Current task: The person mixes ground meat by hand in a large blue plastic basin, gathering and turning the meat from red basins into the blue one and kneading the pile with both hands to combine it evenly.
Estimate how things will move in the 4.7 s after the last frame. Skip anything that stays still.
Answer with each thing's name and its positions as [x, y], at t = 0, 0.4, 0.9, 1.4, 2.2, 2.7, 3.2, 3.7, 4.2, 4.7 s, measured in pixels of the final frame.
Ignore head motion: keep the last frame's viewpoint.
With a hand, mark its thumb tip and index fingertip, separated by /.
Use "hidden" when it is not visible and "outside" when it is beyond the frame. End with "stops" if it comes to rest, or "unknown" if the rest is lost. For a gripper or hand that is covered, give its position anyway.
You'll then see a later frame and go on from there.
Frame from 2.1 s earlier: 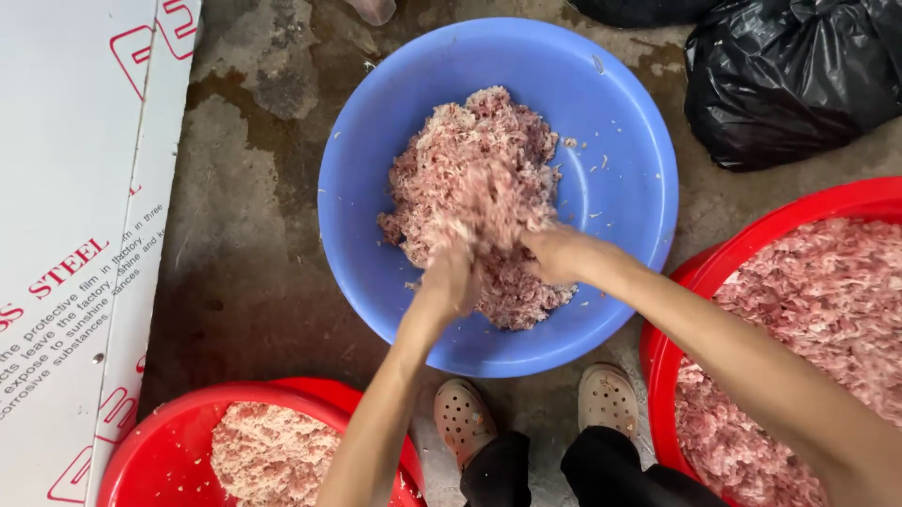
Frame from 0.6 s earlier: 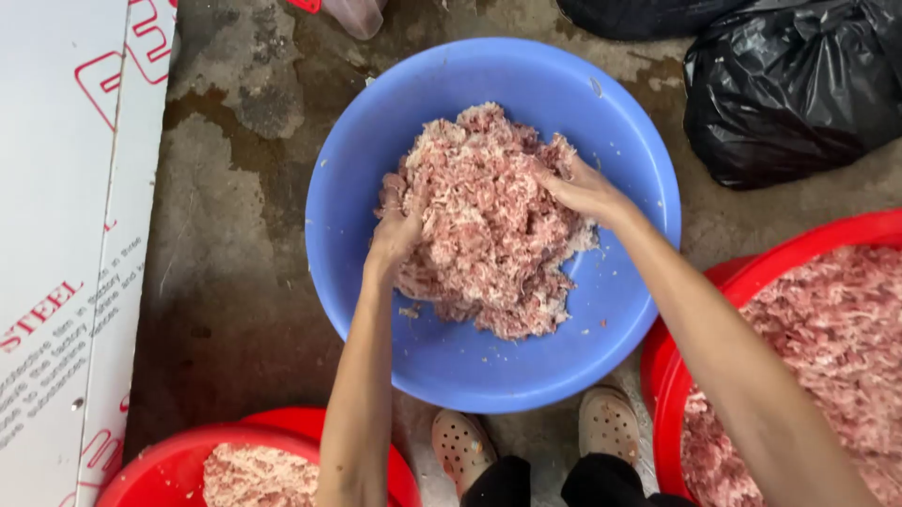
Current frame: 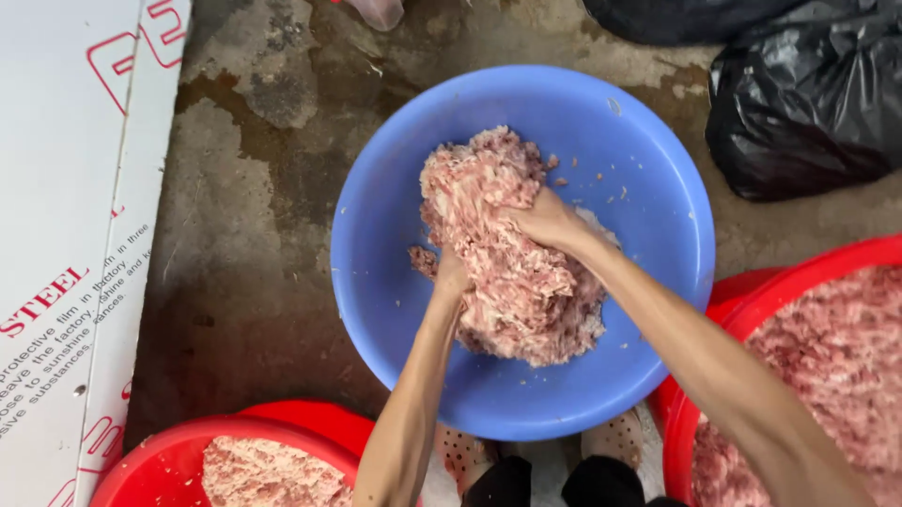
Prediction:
pile of pink ground meat: [507, 246] [502, 239] [515, 227] [520, 245] [514, 227] [500, 222] [489, 212] [494, 226] [496, 218] [495, 202]
left hand: [487, 250]/[473, 236] [445, 275]/[450, 259] [491, 156]/[450, 135] [482, 259]/[471, 261] [518, 286]/[507, 296] [492, 237]/[487, 227] [499, 310]/[479, 283] [533, 256]/[533, 267] [480, 243]/[481, 245] [464, 228]/[425, 206]
right hand: [500, 209]/[504, 188] [559, 303]/[565, 258] [546, 198]/[588, 194] [549, 217]/[541, 198] [544, 233]/[559, 190] [535, 221]/[526, 205] [550, 269]/[559, 248] [539, 250]/[552, 217] [537, 242]/[536, 207] [522, 247]/[569, 233]

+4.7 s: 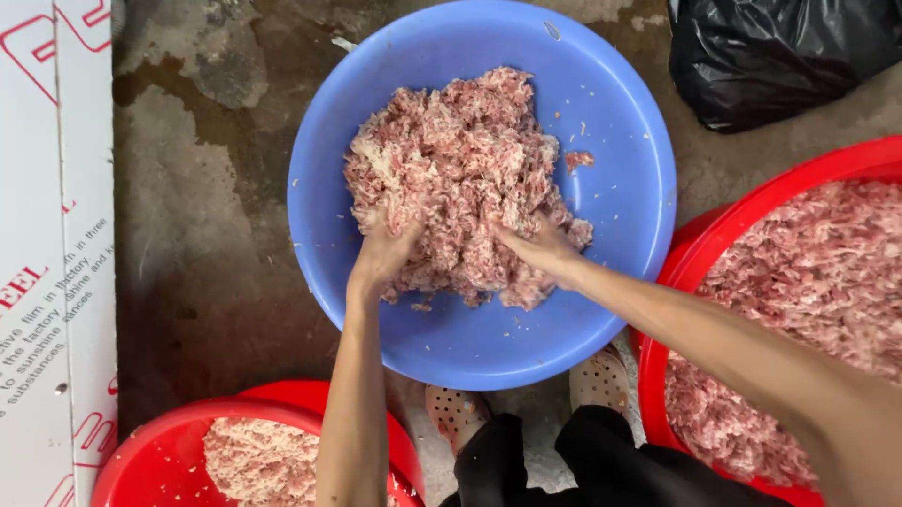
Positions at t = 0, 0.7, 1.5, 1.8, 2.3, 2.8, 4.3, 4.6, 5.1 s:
pile of pink ground meat: [462, 187] [460, 185] [463, 186] [473, 192] [459, 190] [469, 184] [486, 205] [483, 198] [476, 182]
left hand: [432, 216]/[393, 199] [467, 225]/[463, 207] [495, 289]/[433, 268] [539, 277]/[522, 252] [466, 234]/[463, 247] [415, 179]/[367, 155] [528, 282]/[483, 261] [507, 230]/[497, 221] [448, 223]/[449, 217]
right hand: [492, 231]/[542, 213] [487, 195]/[495, 162] [507, 249]/[539, 201] [510, 255]/[554, 212] [489, 213]/[495, 168] [514, 161]/[555, 122] [518, 238]/[553, 198] [514, 207]/[530, 198] [491, 191]/[486, 194]

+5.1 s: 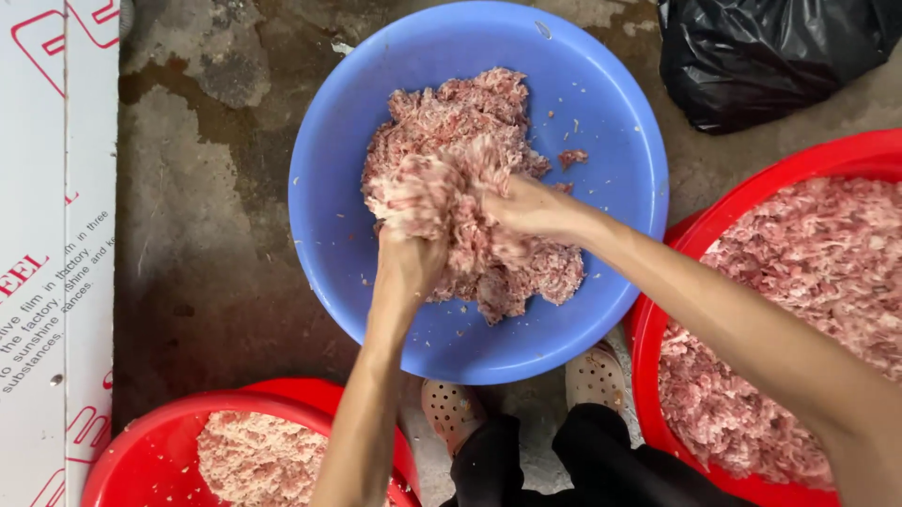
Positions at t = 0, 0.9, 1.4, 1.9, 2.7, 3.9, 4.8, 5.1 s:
pile of pink ground meat: [469, 190] [464, 200] [452, 183] [467, 197] [465, 191] [481, 223] [475, 219] [487, 218]
left hand: [442, 228]/[443, 223] [483, 259]/[478, 249] [451, 213]/[438, 188] [478, 294]/[453, 290] [471, 217]/[472, 214] [461, 175]/[453, 153] [471, 260]/[398, 242] [468, 243]/[449, 244]
right hand: [483, 198]/[479, 202] [494, 236]/[495, 242] [475, 197]/[488, 161] [520, 270]/[554, 240] [501, 188]/[489, 174] [509, 134]/[519, 163] [487, 248]/[523, 178] [475, 239]/[497, 212]

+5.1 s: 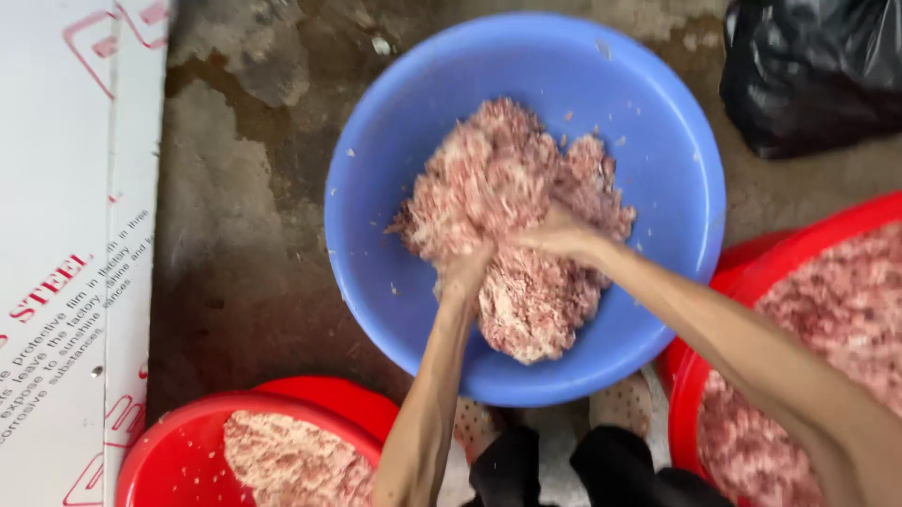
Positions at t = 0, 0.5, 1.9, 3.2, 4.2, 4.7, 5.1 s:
pile of pink ground meat: [512, 223] [501, 220] [494, 222] [489, 194] [505, 217] [509, 208] [511, 208]
left hand: [491, 247]/[470, 246] [505, 317]/[497, 296] [498, 269]/[465, 241] [511, 246]/[494, 219] [490, 262]/[463, 252] [478, 176]/[473, 170] [498, 248]/[485, 196]
right hand: [500, 247]/[522, 217] [534, 316]/[523, 235] [512, 238]/[539, 183] [522, 243]/[524, 217] [511, 259]/[517, 249] [568, 150]/[562, 155] [528, 228]/[565, 140]

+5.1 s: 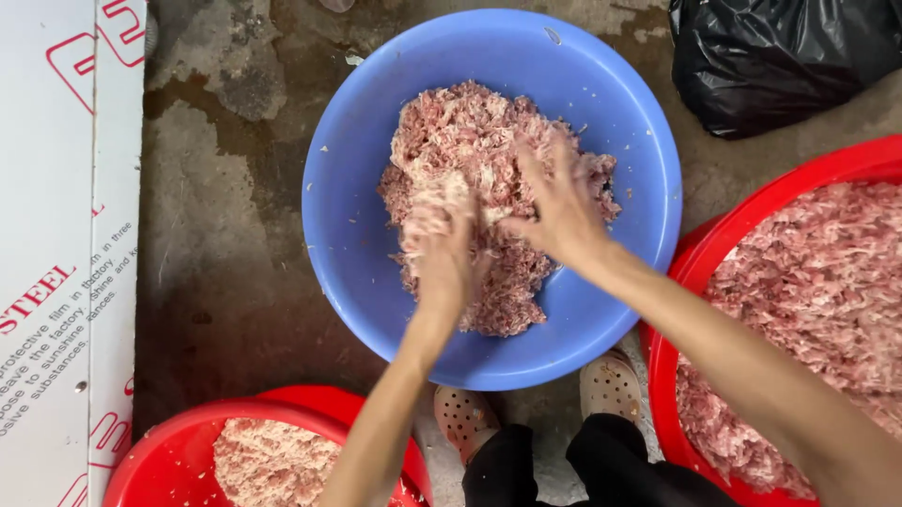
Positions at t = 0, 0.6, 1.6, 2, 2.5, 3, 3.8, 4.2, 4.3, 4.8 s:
left hand: [476, 242]/[461, 192] [440, 271]/[421, 248] [444, 195]/[406, 169] [504, 258]/[477, 253] [443, 242]/[431, 259] [531, 283]/[510, 287] [435, 226]/[438, 211] [475, 240]/[464, 240] [488, 248]/[480, 241] [476, 231]/[478, 228]
right hand: [503, 220]/[531, 134] [571, 223]/[574, 220] [534, 183]/[563, 139] [515, 219]/[512, 201] [499, 230]/[530, 211] [512, 240]/[531, 191] [535, 177]/[551, 149] [526, 188]/[555, 171] [524, 211]/[527, 210] [499, 209]/[497, 215]

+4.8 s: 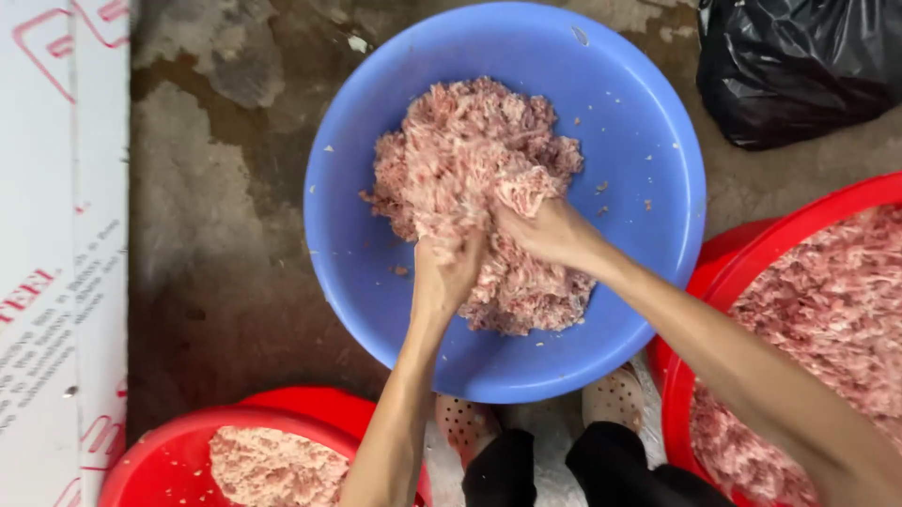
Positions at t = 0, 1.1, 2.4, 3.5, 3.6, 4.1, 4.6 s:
pile of pink ground meat: [482, 201] [500, 251] [513, 243] [481, 209] [488, 212] [498, 218] [481, 192]
left hand: [478, 236]/[480, 232] [485, 237]/[479, 220] [495, 316]/[486, 298] [478, 258]/[479, 244] [489, 287]/[493, 283] [528, 258]/[518, 271] [486, 220]/[485, 216]
right hand: [501, 213]/[499, 218] [510, 226]/[523, 191] [566, 249]/[599, 254] [548, 260]/[542, 239] [576, 277]/[570, 244] [539, 228]/[559, 233] [502, 191]/[500, 194]

